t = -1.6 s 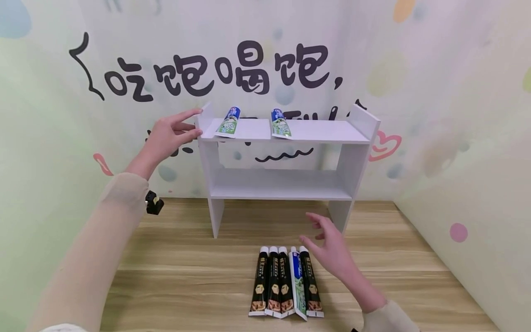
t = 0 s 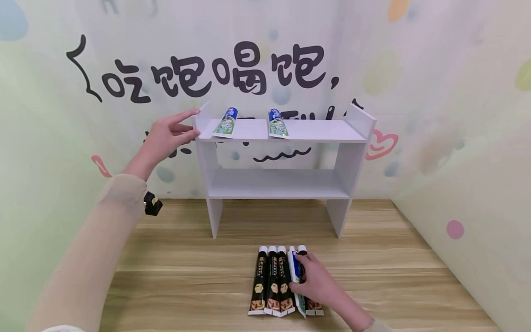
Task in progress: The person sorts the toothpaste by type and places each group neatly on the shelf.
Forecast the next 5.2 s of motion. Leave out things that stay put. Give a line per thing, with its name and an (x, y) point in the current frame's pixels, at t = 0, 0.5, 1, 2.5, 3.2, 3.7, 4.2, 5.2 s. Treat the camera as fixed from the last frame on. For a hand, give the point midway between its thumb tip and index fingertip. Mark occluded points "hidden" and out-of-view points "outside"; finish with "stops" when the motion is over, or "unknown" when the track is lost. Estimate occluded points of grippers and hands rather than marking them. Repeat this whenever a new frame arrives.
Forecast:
blue and green toothpaste tube: (296, 280) (298, 280) (297, 280) (299, 283) (297, 284) (297, 284) (296, 285) (298, 258)
right hand: (291, 269) (295, 269) (295, 266) (292, 273) (288, 274) (293, 275) (293, 275) (299, 252)

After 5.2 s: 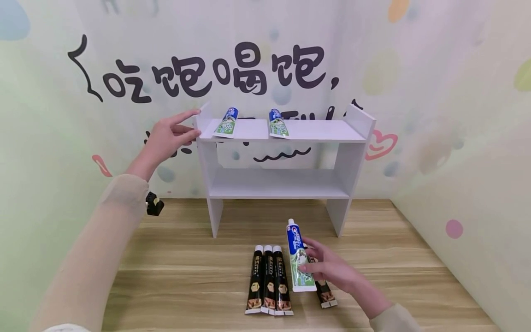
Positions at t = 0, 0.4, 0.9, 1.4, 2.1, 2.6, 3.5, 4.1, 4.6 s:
blue and green toothpaste tube: (299, 257) (305, 243) (313, 222) (322, 207) (328, 193) (334, 168) (333, 108) (330, 107) (326, 115)
right hand: (299, 251) (306, 240) (313, 222) (323, 207) (329, 191) (333, 167) (332, 108) (329, 107) (325, 114)

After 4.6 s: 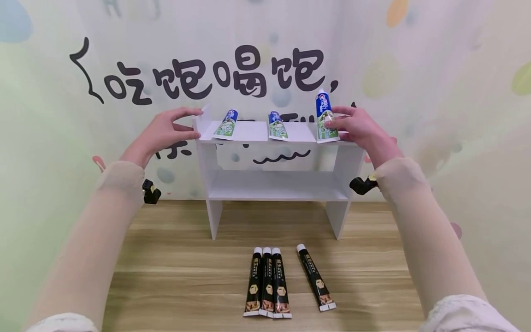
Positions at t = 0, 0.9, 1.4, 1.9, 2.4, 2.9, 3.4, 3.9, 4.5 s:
right hand: (324, 117) (321, 122) (324, 125) (325, 130) (329, 134) stops

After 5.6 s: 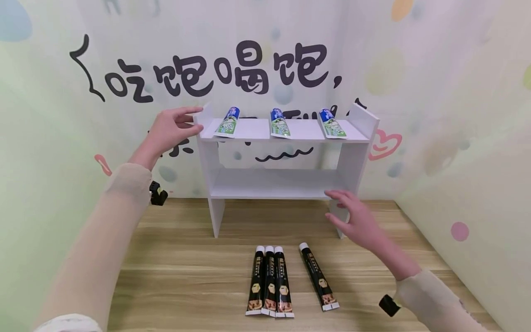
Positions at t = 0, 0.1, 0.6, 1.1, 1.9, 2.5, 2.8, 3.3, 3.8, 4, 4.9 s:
black toothpaste tube: (318, 276) (318, 276) (318, 276) (318, 276) (316, 276) (313, 276) (306, 266) (292, 231) (266, 191) (260, 183) (239, 174)
right hand: (325, 204) (322, 209) (314, 235) (313, 254) (307, 264) (304, 261) (301, 252) (289, 218) (266, 179) (260, 173) (241, 166)

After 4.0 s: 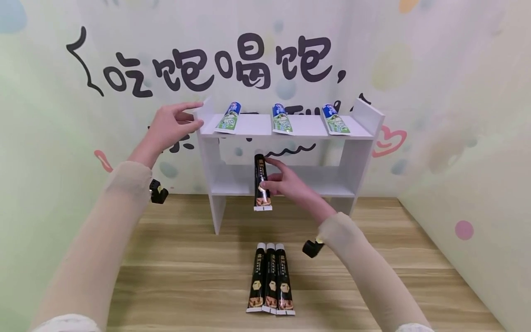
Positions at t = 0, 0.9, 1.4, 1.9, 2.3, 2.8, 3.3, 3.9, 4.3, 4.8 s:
black toothpaste tube: (261, 181) (240, 171) (233, 170) (226, 171) (223, 174) stops
right hand: (262, 170) (242, 163) (230, 168) (226, 170) (223, 176) (222, 180) (222, 180) (232, 176) (254, 194) (267, 224)

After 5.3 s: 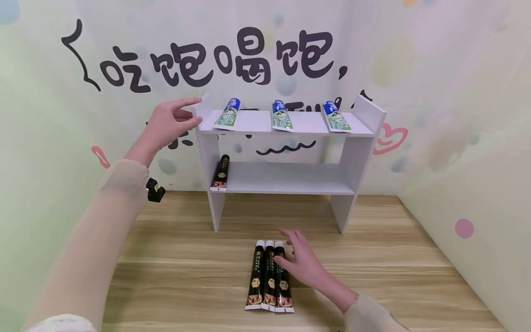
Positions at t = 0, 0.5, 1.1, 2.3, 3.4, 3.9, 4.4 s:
black toothpaste tube: (282, 276) (282, 276) (282, 277) (285, 275) (284, 270) (284, 250) (280, 221)
right hand: (276, 243) (278, 256) (275, 264) (280, 262) (282, 259) (283, 240) (279, 212)

